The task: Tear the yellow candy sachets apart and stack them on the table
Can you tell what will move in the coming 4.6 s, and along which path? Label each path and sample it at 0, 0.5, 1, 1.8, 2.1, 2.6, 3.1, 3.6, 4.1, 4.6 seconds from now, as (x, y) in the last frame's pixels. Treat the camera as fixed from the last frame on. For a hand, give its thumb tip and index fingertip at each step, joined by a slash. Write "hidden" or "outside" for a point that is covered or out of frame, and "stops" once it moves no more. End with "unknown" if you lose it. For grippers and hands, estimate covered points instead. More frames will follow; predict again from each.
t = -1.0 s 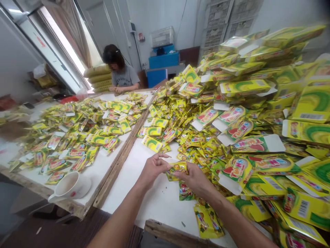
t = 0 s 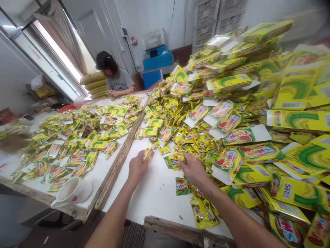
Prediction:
yellow watermelon candy box: (147, 152) (163, 175) (164, 174) (164, 171) (161, 173) (161, 176) (122, 145) hidden hidden hidden
yellow watermelon candy box: (227, 163) (227, 163) (227, 163) (227, 163) (227, 163) (227, 163) (227, 163) (199, 155) (153, 171) (161, 185)
yellow candy sachet: (175, 161) (180, 163) (174, 159) (169, 158) hidden hidden hidden hidden hidden hidden
green candy sachet: (183, 186) (183, 186) (183, 186) (183, 186) (183, 186) (183, 186) (183, 186) (183, 186) (180, 185) (180, 169)
left hand: (149, 158)/(148, 152) (163, 173)/(165, 168) (166, 170)/(166, 163) (164, 166)/(163, 159) (163, 167)/(161, 161) (164, 168)/(163, 163) (127, 142)/(122, 139) (170, 174)/(159, 154) (157, 170)/(157, 167) (165, 182)/(163, 176)
right hand: (177, 159)/(176, 158) (179, 163)/(182, 165) (174, 161)/(178, 164) (175, 158)/(174, 161) (172, 161)/(171, 163) (165, 173)/(165, 168) (187, 165)/(185, 159) (197, 154)/(193, 153) (181, 189)/(182, 184) (179, 168)/(180, 164)

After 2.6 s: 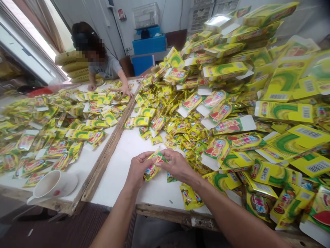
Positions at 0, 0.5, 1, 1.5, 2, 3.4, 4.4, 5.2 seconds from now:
yellow watermelon candy box: (153, 165) (110, 135) hidden hidden hidden hidden hidden hidden
yellow watermelon candy box: (216, 151) (216, 151) (192, 144) (145, 161) (153, 174) (161, 181) (149, 175) (161, 180)
green candy sachet: (172, 177) (172, 177) (172, 177) (171, 173) (172, 158) (175, 163) (158, 159) hidden
left hand: (157, 157)/(156, 152) (116, 131)/(111, 129) (162, 163)/(151, 144) (148, 160)/(149, 156) (157, 171)/(155, 165) (165, 175)/(165, 165) (154, 166)/(151, 159) (164, 170)/(163, 161)
right hand: (157, 162)/(157, 158) (179, 153)/(177, 148) (190, 143)/(185, 142) (172, 176)/(173, 171) (172, 157)/(172, 153) (172, 158)/(174, 163) (184, 160)/(181, 164) (174, 154)/(179, 154)

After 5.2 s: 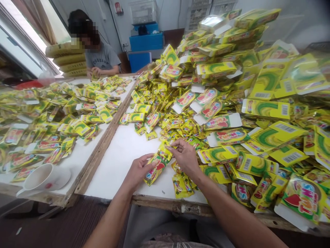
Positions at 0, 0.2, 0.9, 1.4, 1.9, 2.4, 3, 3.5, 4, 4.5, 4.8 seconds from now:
yellow watermelon candy box: (154, 171) (152, 170) (152, 171) (153, 172) (153, 172) (155, 171) (142, 163) hidden hidden hidden hidden
yellow watermelon candy box: (220, 154) (220, 154) (220, 154) (220, 154) (220, 154) (220, 154) (205, 173) (175, 146) (148, 162) (152, 169) (149, 173)
yellow candy sachet: (165, 152) (163, 153) (161, 157) (162, 157) (161, 157) hidden hidden hidden hidden hidden hidden
green candy sachet: hidden hidden hidden hidden hidden hidden hidden hidden (172, 162) (165, 154) (162, 161)
left hand: (158, 162)/(157, 154) (156, 162)/(156, 155) (156, 164)/(156, 156) (157, 164)/(158, 156) (159, 164)/(158, 156) (160, 159)/(160, 154) (149, 157)/(148, 153) (141, 143)/(133, 132) (152, 157)/(148, 152) (155, 162)/(153, 158) (153, 165)/(153, 161)
right hand: (167, 147)/(172, 148) (166, 150)/(170, 153) (163, 156)/(167, 155) (163, 157)/(167, 155) (162, 160)/(164, 158) (160, 163)/(159, 153) (218, 167)/(197, 151) (174, 139)/(171, 134) (175, 166)/(174, 155) (166, 152)/(166, 147) (159, 160)/(162, 153)

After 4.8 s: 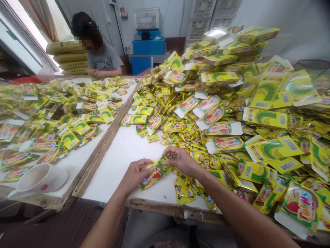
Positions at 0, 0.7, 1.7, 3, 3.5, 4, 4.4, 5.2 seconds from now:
yellow watermelon candy box: (151, 177) (144, 171) (148, 179) (152, 173) (153, 173) (87, 134) (86, 139) (86, 139)
yellow watermelon candy box: hidden hidden (205, 198) (205, 198) (205, 198) (205, 198) (197, 176) (146, 149)
green candy sachet: (164, 165) (153, 157) (158, 168) hidden hidden hidden hidden hidden
left hand: (156, 169)/(155, 164) (148, 160)/(147, 155) (154, 167)/(154, 162) (159, 167)/(158, 158) (162, 166)/(161, 159) (105, 127)/(83, 119) (163, 167)/(161, 166) (147, 154)/(136, 138)
right hand: (162, 163)/(164, 157) (169, 144)/(165, 146) (161, 158)/(160, 162) (165, 161)/(159, 151) (162, 163)/(156, 149) (220, 188)/(197, 171) (196, 174)/(189, 158) (175, 152)/(173, 145)

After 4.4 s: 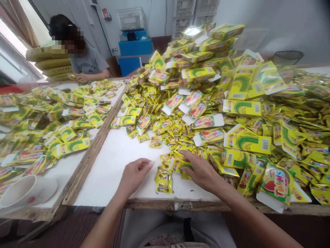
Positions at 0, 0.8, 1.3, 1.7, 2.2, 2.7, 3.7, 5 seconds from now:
yellow watermelon candy box: (184, 168) (136, 149) (136, 158) (150, 167) (141, 171) (140, 171) (134, 174) (142, 171)
yellow candy sachet: hidden (163, 146) (161, 141) (158, 154) (150, 154) (148, 154) (141, 158) hidden
left hand: (152, 164)/(151, 163) (137, 153)/(125, 139) (140, 152)/(141, 150) (151, 157)/(151, 153) (145, 160)/(142, 154) (143, 159)/(141, 153) (137, 162)/(135, 156) (146, 163)/(146, 156)
right hand: (184, 166)/(177, 152) (163, 148)/(161, 142) (160, 140)/(160, 137) (157, 153)/(153, 153) (164, 150)/(159, 147) (185, 140)/(182, 141) (154, 156)/(149, 152) (149, 157)/(150, 161)

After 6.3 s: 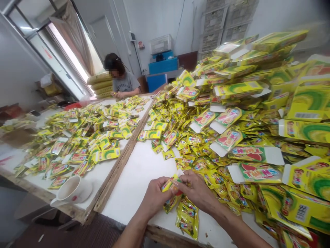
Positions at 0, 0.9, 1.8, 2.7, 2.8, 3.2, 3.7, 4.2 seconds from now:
yellow watermelon candy box: (170, 139) (170, 139) (183, 164) (145, 174) (145, 173) (148, 190) (154, 194) (157, 194)
yellow watermelon candy box: (151, 135) (146, 129) (157, 154) (144, 152) stops
yellow watermelon candy box: (159, 126) (156, 128) (156, 135) stops
green candy sachet: hidden hidden hidden (168, 153) (169, 154) (175, 170) (173, 171) (173, 182)
left hand: (178, 189)/(178, 185) (152, 135)/(152, 131) (169, 155)/(174, 164) (141, 174)/(142, 168) (141, 175)/(141, 166) (144, 188)/(138, 177) (153, 196)/(153, 187) (157, 193)/(155, 185)
right hand: (174, 180)/(179, 192) (188, 168)/(185, 168) (183, 168)/(185, 154) (169, 152)/(167, 150) (170, 151)/(170, 151) (174, 166)/(175, 162) (172, 169)/(173, 166) (170, 178)/(170, 177)

